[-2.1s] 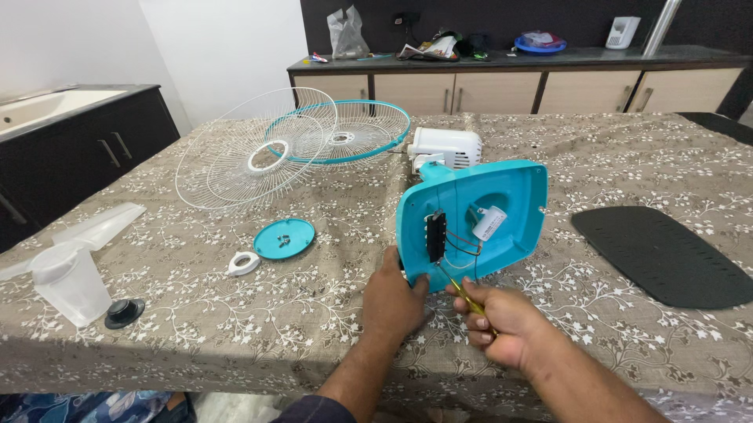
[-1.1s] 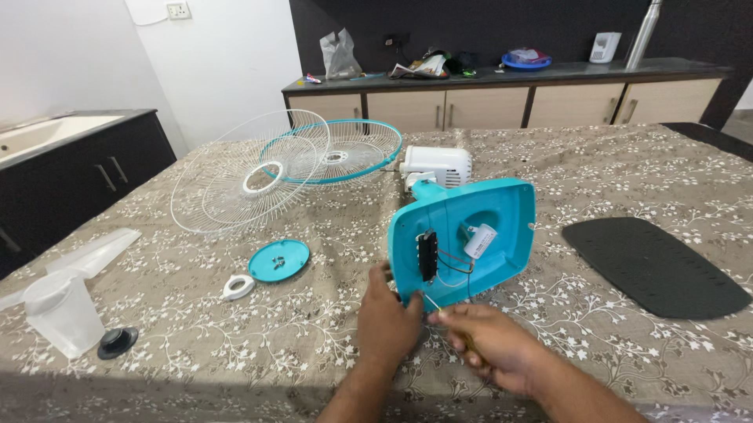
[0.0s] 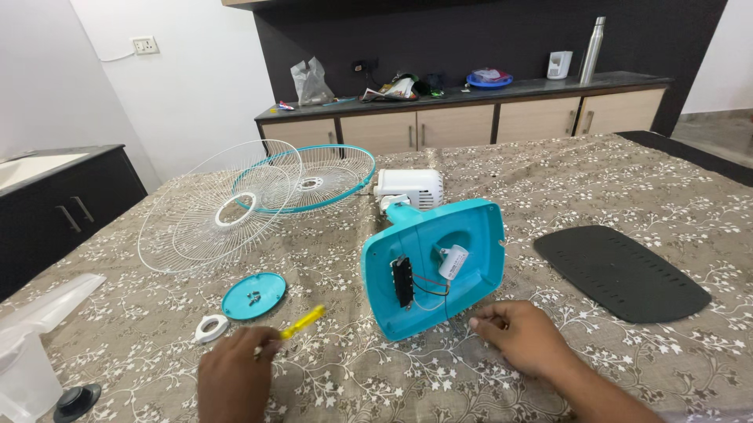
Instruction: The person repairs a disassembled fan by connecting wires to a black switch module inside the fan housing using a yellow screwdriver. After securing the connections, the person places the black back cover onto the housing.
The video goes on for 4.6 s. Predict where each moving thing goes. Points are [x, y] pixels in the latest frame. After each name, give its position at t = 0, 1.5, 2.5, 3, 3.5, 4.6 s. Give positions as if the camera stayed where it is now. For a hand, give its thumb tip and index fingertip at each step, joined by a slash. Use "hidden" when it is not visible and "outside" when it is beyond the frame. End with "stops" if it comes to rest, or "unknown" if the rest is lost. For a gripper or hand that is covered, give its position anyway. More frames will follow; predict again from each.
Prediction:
yellow screwdriver: [291, 330] [255, 344] stops
left hand: [281, 344]/[275, 342] [383, 325]/[359, 285] [384, 330]/[363, 291] stops
right hand: [469, 324]/[474, 326] [454, 291]/[451, 292] [450, 283]/[453, 288] [453, 284]/[451, 285] [453, 281]/[462, 279] [450, 288]/[466, 279]

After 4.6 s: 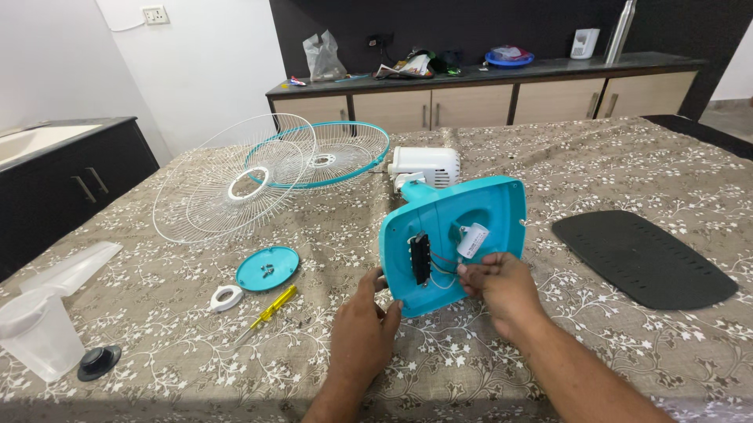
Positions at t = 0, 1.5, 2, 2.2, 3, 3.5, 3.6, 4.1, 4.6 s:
black back cover: [641, 258] [641, 258] [641, 258] [641, 258] [641, 261] [629, 287] [625, 288] [639, 295] [575, 364]
left hand: [399, 306]/[378, 268] [394, 305]/[368, 262] [392, 304]/[367, 261] [393, 304]/[367, 261] [385, 298]/[357, 267] [395, 305]/[372, 274] [395, 303]/[372, 274] [393, 302]/[370, 269] [428, 338]/[438, 305]
right hand: [464, 267]/[481, 259] [465, 262]/[485, 248] [463, 248]/[480, 222] [490, 257]/[508, 252] [630, 303]/[653, 299] [639, 328]/[707, 300] [644, 332]/[713, 297] [706, 315]/[707, 314] [666, 342]/[676, 329]

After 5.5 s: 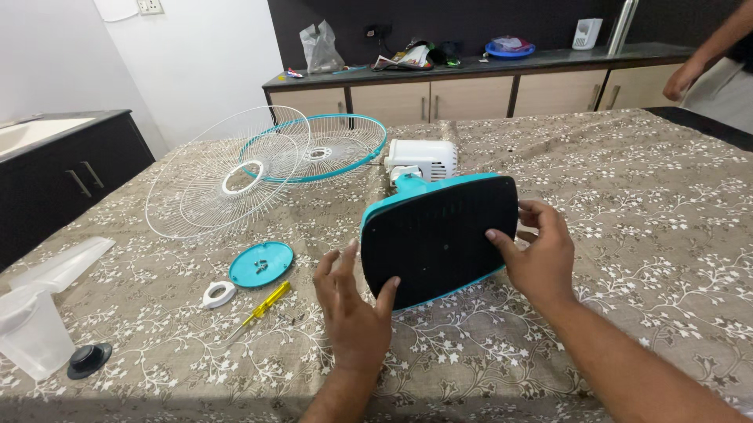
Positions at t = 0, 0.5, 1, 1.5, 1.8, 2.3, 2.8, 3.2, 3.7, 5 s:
black back cover: [440, 241] [427, 244] [435, 253] [435, 256] [437, 258] [438, 261] [436, 254] stops
turquoise fan housing with white motor: [438, 230] [428, 232] [436, 241] stops
left hand: [396, 281]/[350, 240] [375, 273]/[342, 238] [376, 271]/[328, 236] [375, 271]/[333, 236] [374, 266]/[335, 231] [379, 270]/[350, 238] [373, 267]/[353, 245] [372, 270]/[354, 243] [377, 261]/[360, 236] [397, 290]/[367, 249]
right hand: [492, 233]/[524, 205] [488, 250]/[488, 240] [504, 256]/[497, 252] [496, 263]/[524, 242] [492, 262]/[524, 239] [481, 267]/[495, 257] [485, 259]/[506, 257] [510, 218]/[492, 223] [498, 216]/[502, 242] [466, 286]/[486, 245]

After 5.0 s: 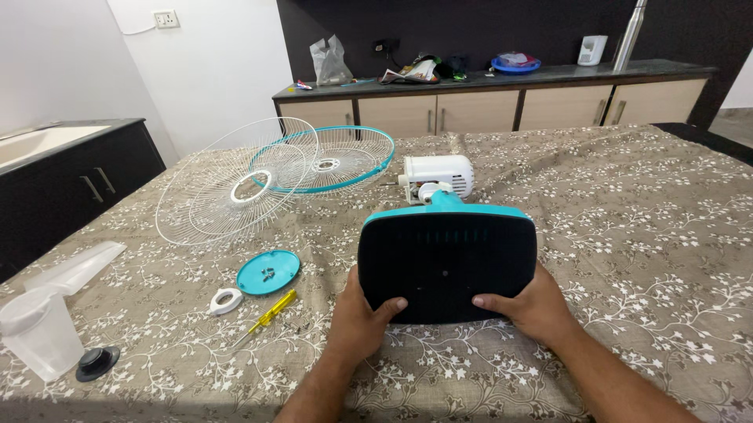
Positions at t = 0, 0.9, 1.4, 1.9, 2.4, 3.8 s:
yellow screwdriver: [267, 318] [267, 318] [267, 318] [267, 318] [267, 318] [252, 317]
left hand: [404, 302]/[375, 260] [377, 257]/[359, 231] [375, 223]/[367, 213] [396, 294]/[376, 265] [395, 290]/[373, 267] [272, 333]/[270, 332]
right hand: [475, 300]/[494, 259] [505, 260]/[507, 237] [505, 214]/[495, 214] [482, 290]/[494, 264] [482, 289]/[496, 265] [319, 357]/[298, 341]

